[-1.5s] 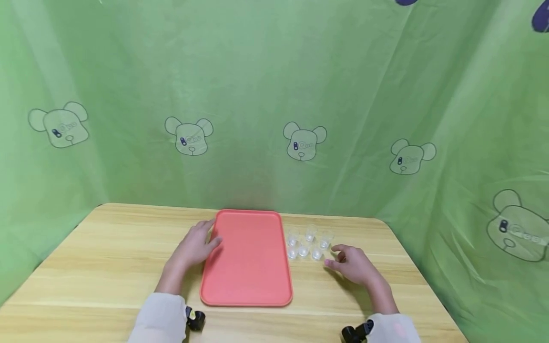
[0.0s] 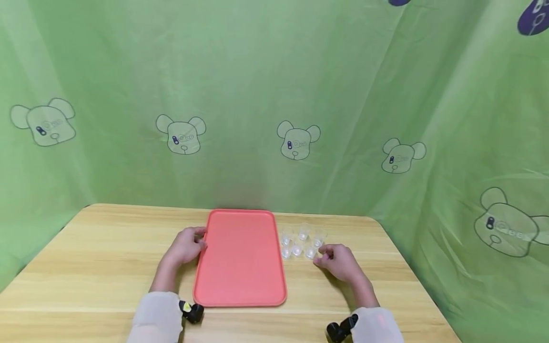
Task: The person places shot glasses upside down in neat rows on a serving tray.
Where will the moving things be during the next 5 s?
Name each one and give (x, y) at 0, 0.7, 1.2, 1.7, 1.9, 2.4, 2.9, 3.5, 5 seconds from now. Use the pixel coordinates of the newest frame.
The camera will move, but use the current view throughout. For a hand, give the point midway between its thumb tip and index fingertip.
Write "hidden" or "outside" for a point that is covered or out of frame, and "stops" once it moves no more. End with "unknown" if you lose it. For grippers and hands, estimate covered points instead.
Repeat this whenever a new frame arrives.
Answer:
clear shot glass: (311, 250) (311, 248) (310, 249) (314, 244) (316, 234) (305, 216) (280, 206) (255, 209) (227, 233)
right hand: (329, 253) (326, 256) (324, 257) (327, 251) (328, 240) (316, 223) (294, 213) (272, 217) (243, 229)

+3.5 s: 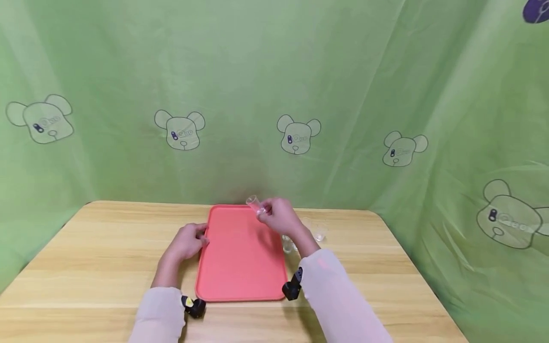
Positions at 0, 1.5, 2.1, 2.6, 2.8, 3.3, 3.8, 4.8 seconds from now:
clear shot glass: (256, 205) (228, 229) stops
right hand: (273, 213) (244, 225) (239, 225) (251, 214) (259, 208) (283, 199) (310, 204) (330, 219)

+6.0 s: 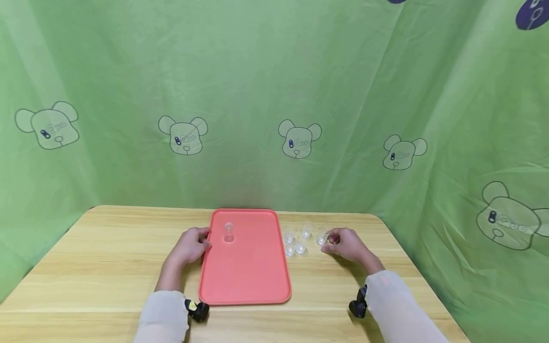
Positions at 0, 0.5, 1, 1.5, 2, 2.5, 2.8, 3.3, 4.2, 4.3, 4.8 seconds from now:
clear shot glass: (322, 237) (322, 238) (323, 235) (324, 225) (315, 211) (294, 208) (281, 210) (269, 212) (256, 218) (255, 220) (254, 228)
right hand: (336, 244) (334, 243) (334, 241) (335, 229) (325, 217) (308, 217) (296, 217) (285, 217) (275, 221) (274, 221) (273, 226)

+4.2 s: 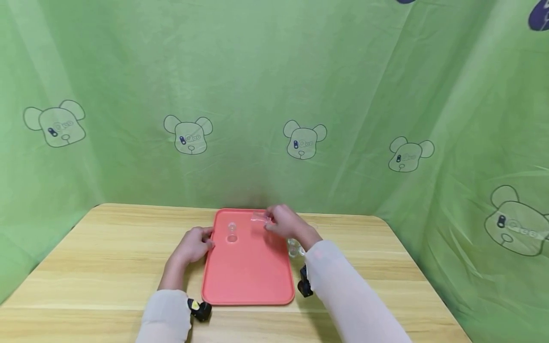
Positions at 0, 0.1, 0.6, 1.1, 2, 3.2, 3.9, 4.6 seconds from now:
clear shot glass: (260, 218) (259, 220) (257, 228) (254, 231) stops
right hand: (279, 221) (278, 222) (276, 227) (270, 228) (267, 230) (302, 212) (322, 217) (327, 225)

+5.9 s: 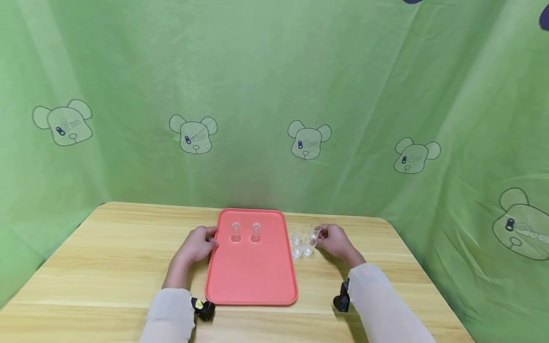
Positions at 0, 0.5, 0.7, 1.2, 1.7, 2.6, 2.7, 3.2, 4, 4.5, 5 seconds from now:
clear shot glass: (314, 233) (315, 234) (315, 233) (321, 232) (324, 222) (305, 211) (302, 210) (288, 211) (280, 219) (276, 227) (275, 230)
right hand: (326, 237) (325, 238) (327, 239) (332, 237) (334, 228) (316, 217) (314, 218) (305, 216) (296, 219) (291, 223) (290, 227)

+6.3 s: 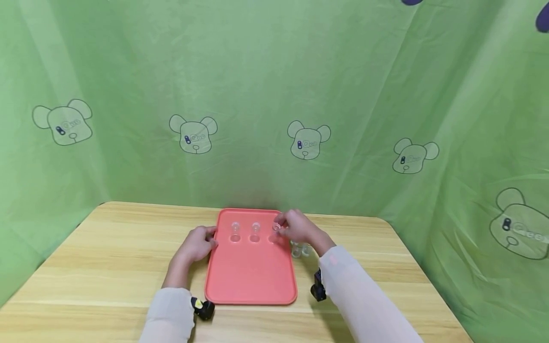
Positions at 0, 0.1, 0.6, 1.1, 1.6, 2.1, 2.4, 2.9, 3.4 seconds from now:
right hand: (290, 227) (290, 224) (296, 221) (313, 223) (327, 228) (332, 239) (328, 245) (322, 251) (320, 252)

